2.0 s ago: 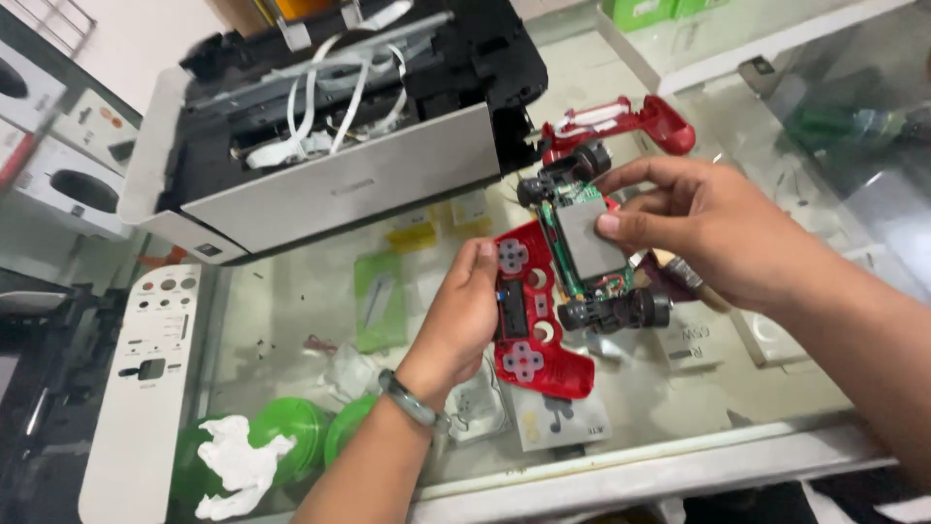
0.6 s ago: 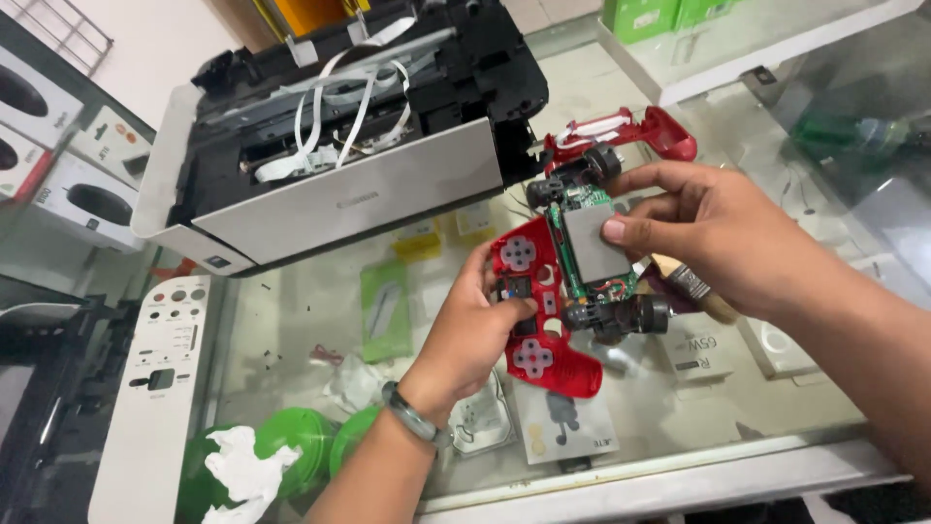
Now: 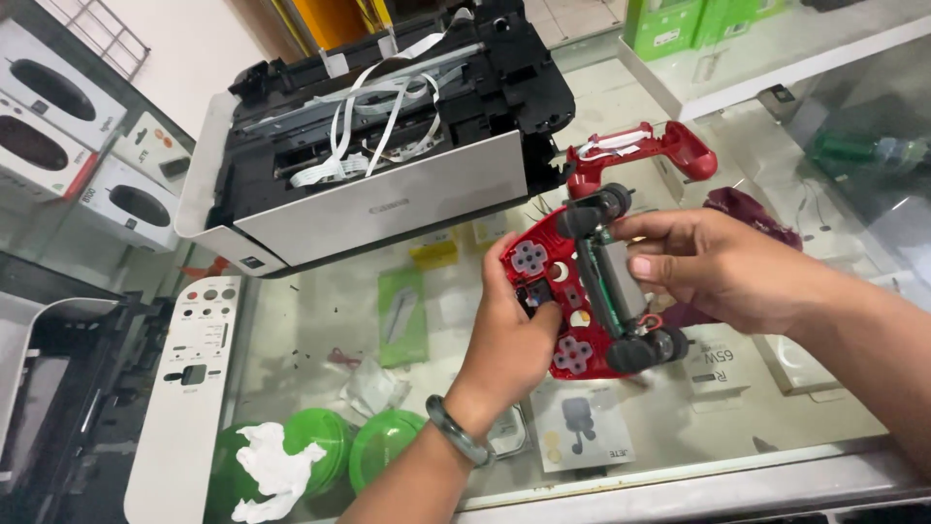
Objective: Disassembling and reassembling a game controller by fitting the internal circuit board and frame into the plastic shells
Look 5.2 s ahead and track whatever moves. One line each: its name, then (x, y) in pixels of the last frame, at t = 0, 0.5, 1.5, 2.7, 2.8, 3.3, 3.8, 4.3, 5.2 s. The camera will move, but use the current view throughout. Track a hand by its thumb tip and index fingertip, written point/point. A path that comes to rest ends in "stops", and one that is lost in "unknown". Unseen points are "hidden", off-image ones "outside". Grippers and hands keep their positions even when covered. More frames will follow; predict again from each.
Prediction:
red controller front shell with button pads: (556, 303) (555, 296) (548, 279) (496, 262) (498, 263) (508, 268) (494, 259) (506, 267) (554, 296)
green circuit board with gray battery: (614, 279) (637, 278) (603, 301) (603, 279) (600, 288) (600, 290) (619, 275) (621, 262) (606, 278)
black inner frame with rumble motors: (618, 320) (632, 304) (582, 315) (628, 317) (626, 326) (615, 333) (619, 323) (619, 323) (636, 335)
left hand: (549, 303)/(522, 237) (547, 299)/(516, 234) (549, 295)/(515, 230) (487, 265)/(460, 212) (488, 269)/(456, 211) (496, 268)/(466, 213) (480, 264)/(448, 210) (493, 266)/(461, 215) (537, 299)/(517, 235)
right hand: (633, 267)/(604, 240) (648, 264)/(613, 255) (619, 292)/(601, 270) (605, 273)/(601, 239) (604, 285)/(595, 247) (596, 315)/(614, 284) (614, 299)/(616, 268) (631, 255)/(618, 253) (622, 277)/(601, 269)

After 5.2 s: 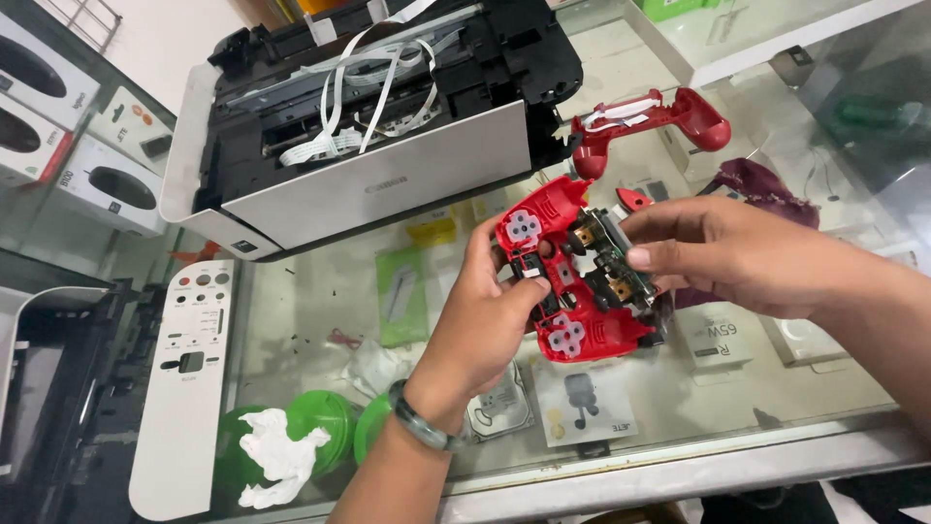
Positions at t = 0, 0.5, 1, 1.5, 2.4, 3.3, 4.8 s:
red controller front shell with button pads: (560, 277) (574, 281) (578, 280) (584, 282) (592, 284) (596, 284) (589, 290)
green circuit board with gray battery: (614, 258) (603, 267) (610, 272) (613, 279) (605, 283) (603, 282) (576, 278)
black inner frame with rumble motors: (647, 317) (651, 322) (654, 324) (669, 341) stops
left hand: (543, 280)/(521, 214) (559, 281)/(535, 216) (564, 285)/(539, 216) (568, 286)/(545, 216) (576, 291)/(555, 217) (577, 292)/(560, 215) (584, 278)/(559, 233)
right hand: (632, 256)/(608, 247) (610, 278)/(600, 268) (620, 288)/(600, 264) (614, 292)/(612, 284) (605, 298)/(609, 269) (601, 304)/(615, 249) (591, 280)/(594, 257)

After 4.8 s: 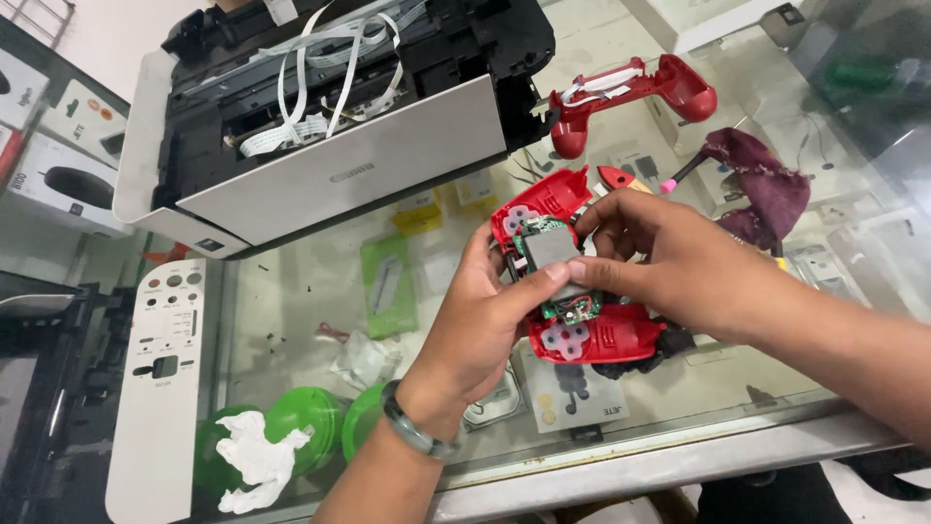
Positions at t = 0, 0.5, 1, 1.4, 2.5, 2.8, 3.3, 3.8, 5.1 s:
red controller front shell with button pads: (567, 277) (547, 258) (549, 254) (528, 255) (529, 258) (538, 262) (556, 268) (564, 277) (578, 294)
green circuit board with gray battery: (554, 265) (530, 250) (531, 251) (511, 256) (517, 261) (527, 266) (544, 273) (547, 282) (564, 301)
black inner frame with rumble motors: (655, 346) (613, 267) (613, 257) (586, 244) (600, 237) (611, 249) (617, 266) (637, 291) (637, 313)
left hand: (559, 265)/(536, 217) (536, 253)/(516, 192) (536, 255)/(501, 179) (526, 239)/(491, 191) (545, 245)/(488, 203) (558, 253)/(492, 200) (577, 265)/(501, 203) (577, 267)/(519, 218) (517, 233)/(540, 234)
right hand: (569, 266)/(574, 241) (589, 215)/(553, 249) (595, 208)/(562, 218) (598, 224)/(569, 204) (611, 230)/(587, 182) (631, 233)/(588, 185) (634, 262)/(568, 191) (595, 230)/(571, 189) (596, 235)/(581, 225)

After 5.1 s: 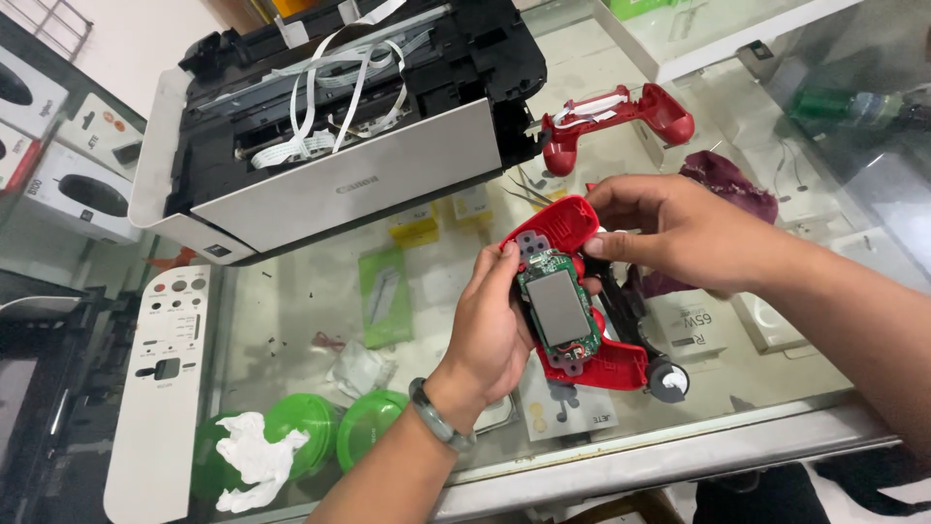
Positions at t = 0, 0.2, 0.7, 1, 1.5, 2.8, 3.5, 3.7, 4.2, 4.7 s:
red controller front shell with button pads: (570, 301) (572, 292) (573, 294) (567, 282) (564, 284) (560, 280) (539, 285) (514, 284) (471, 284) (469, 290)
green circuit board with gray battery: (557, 307) (557, 300) (551, 298) (546, 286) (546, 286) (575, 259) (610, 243) (611, 235) (614, 244) (600, 244)
black inner frame with rumble motors: (621, 309) (618, 302) (616, 294) (614, 274) (620, 274) (631, 332) (638, 298) (619, 287) (605, 287) (606, 288)
left hand: (514, 243)/(535, 245) (507, 242)/(528, 246) (500, 237)/(523, 234) (483, 230)/(507, 232) (482, 232)/(510, 234) (492, 246)/(505, 252) (466, 238)/(477, 247) (452, 229)/(465, 237) (420, 226)/(425, 241) (420, 228)/(424, 247)
right hand: (587, 246)/(573, 237) (593, 246)/(577, 226) (586, 255)/(558, 241) (590, 227)/(556, 207) (599, 227)/(573, 210) (582, 290)/(575, 237) (628, 219)/(596, 211) (637, 204)/(599, 195) (640, 214)/(602, 226) (631, 220)/(605, 229)

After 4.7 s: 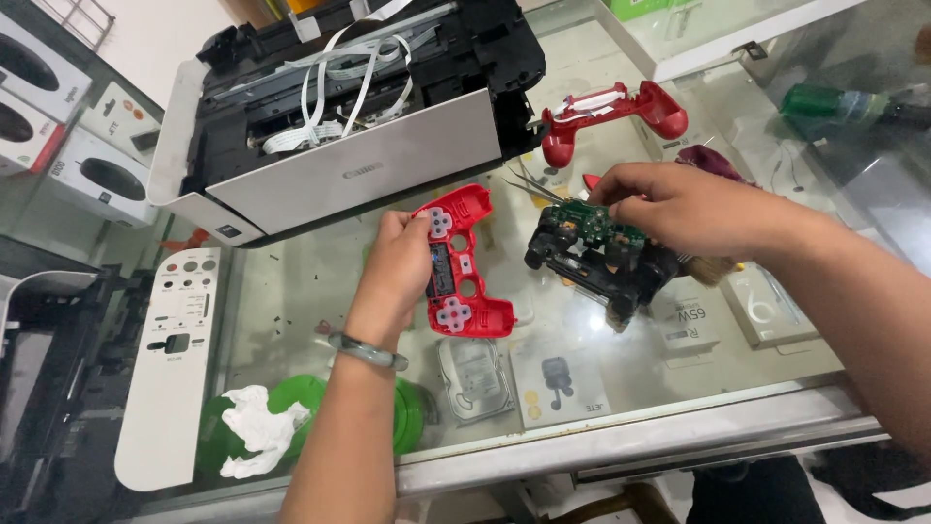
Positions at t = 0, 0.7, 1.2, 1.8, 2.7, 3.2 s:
red controller front shell with button pads: (461, 266) (473, 278) (496, 271) (489, 236) stops
green circuit board with gray battery: (589, 229) (594, 224) (593, 229) (588, 246) (588, 256) (573, 161)
black inner frame with rumble motors: (594, 271) (596, 271) (591, 271) (594, 279) (614, 287) (594, 217)
left hand: (418, 214)/(423, 233) (429, 225)/(410, 270) (512, 254)/(480, 217) (537, 258)/(525, 231) (563, 266)/(563, 244) (526, 240)/(502, 200)
right hand: (618, 205)/(594, 215) (616, 225)/(619, 217) (607, 244)/(608, 224) (596, 275)/(598, 230) (678, 283)/(653, 269) (634, 245)/(637, 208)

